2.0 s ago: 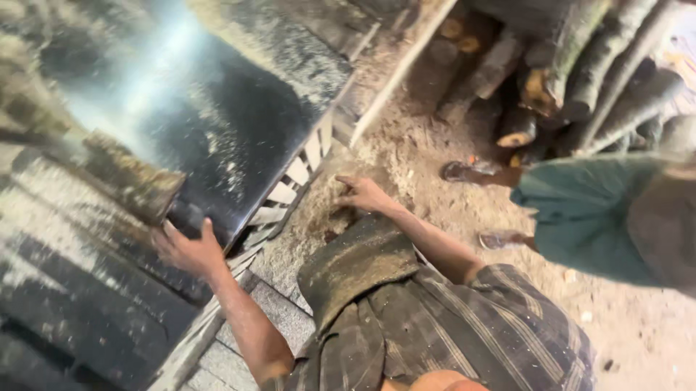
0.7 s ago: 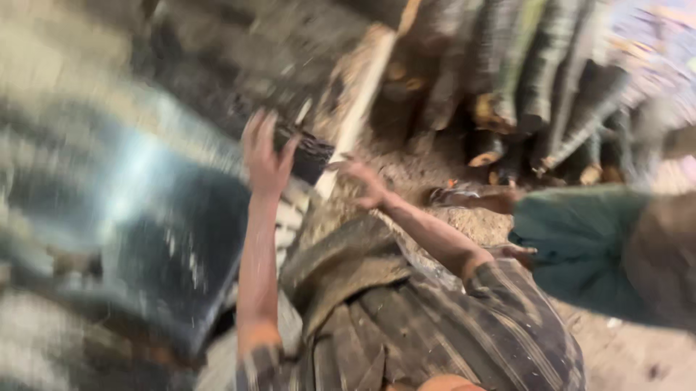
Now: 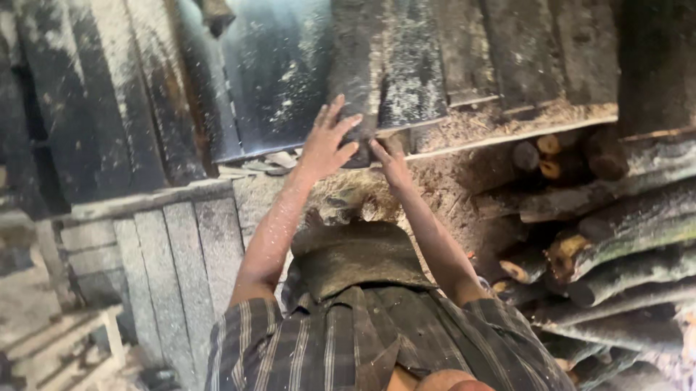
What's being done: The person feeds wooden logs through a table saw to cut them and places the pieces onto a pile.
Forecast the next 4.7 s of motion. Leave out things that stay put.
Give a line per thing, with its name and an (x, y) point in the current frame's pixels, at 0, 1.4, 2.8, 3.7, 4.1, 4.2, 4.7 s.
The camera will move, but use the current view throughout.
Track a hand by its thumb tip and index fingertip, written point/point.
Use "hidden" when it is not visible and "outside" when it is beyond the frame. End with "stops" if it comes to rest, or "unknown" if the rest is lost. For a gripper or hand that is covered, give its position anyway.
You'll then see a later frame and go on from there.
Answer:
dark rough-barked log: (357, 65) (257, 167) (202, 88) (172, 27) (170, 14) (168, 5) outside
left hand: (357, 146)/(361, 117) (262, 262)/(273, 239) (234, 227)/(231, 194) (213, 140)/(212, 121) (206, 114)/(207, 99) (205, 103)/(204, 89) (167, 113)/(141, 98)
right hand: (376, 143)/(379, 134) (272, 285)/(294, 220) (240, 212)/(259, 153) (218, 125)/(232, 72) (211, 94)/(223, 48) (210, 78)/(219, 40) outside

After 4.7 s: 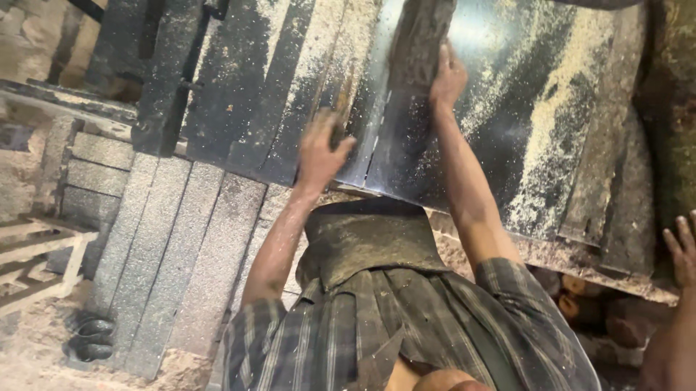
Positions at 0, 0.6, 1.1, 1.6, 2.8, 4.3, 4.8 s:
dark rough-barked log: (421, 33) (464, 53) (499, 69) (453, 168) (385, 150) (396, 44) (407, 24)
left hand: (352, 141)/(333, 114) (321, 132)/(308, 112) (323, 139)/(311, 121) (389, 222)/(379, 195) (357, 235)/(343, 208) (365, 118)/(356, 102) (369, 128)/(356, 101)
right hand: (442, 44)/(448, 37) (520, 66)/(525, 63) (541, 91)/(574, 85) (413, 224)/(470, 186) (357, 253)/(393, 214) (393, 112)/(411, 94) (429, 46)/(430, 35)

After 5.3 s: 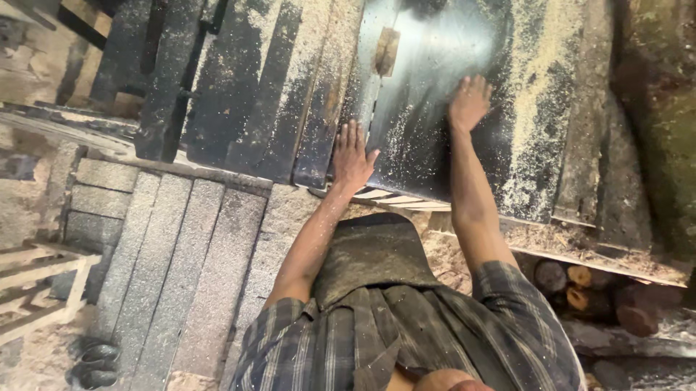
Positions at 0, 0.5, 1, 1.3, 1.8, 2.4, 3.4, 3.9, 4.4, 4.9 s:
dark rough-barked log: (431, 80) (458, 109) (384, 186) (361, 164) (358, 106) (358, 68) hidden hidden hidden hidden
mossy green log: (658, 119) (658, 119) (658, 119) (658, 119) (658, 119) (658, 119) (668, 260) (676, 219) (650, 193) (626, 196)
left hand: (377, 151)/(357, 125) (379, 218)/(357, 188) (361, 269)/(357, 252) (321, 245)/(325, 228) (343, 189)/(331, 169) (351, 101)/(342, 86) (318, 197)/(290, 175) (429, 220)/(424, 199) outside (627, 273)/(625, 227)
right hand: (471, 76)/(471, 77) (469, 125)/(496, 112) (352, 244)/(401, 206) (339, 204)/(375, 180) (343, 141)/(376, 121) (368, 146)/(365, 135) outside/(675, 303) outside (511, 308)/(513, 289) (603, 272)/(589, 253)

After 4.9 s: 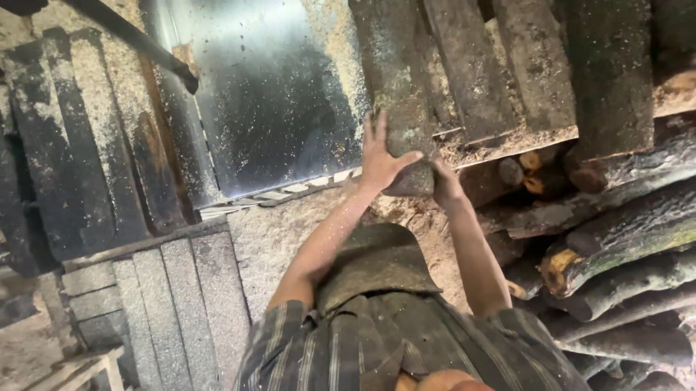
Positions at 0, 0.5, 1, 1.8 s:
mossy green log: (391, 81) (314, 147) (314, 169) (253, 166)
left hand: (424, 157)/(398, 113) (286, 247)/(269, 205) (286, 280)/(278, 250) (247, 243)/(274, 236)
right hand: (439, 160)/(430, 146) (315, 233)/(302, 229) (329, 246)/(308, 238) (265, 254)/(285, 222)

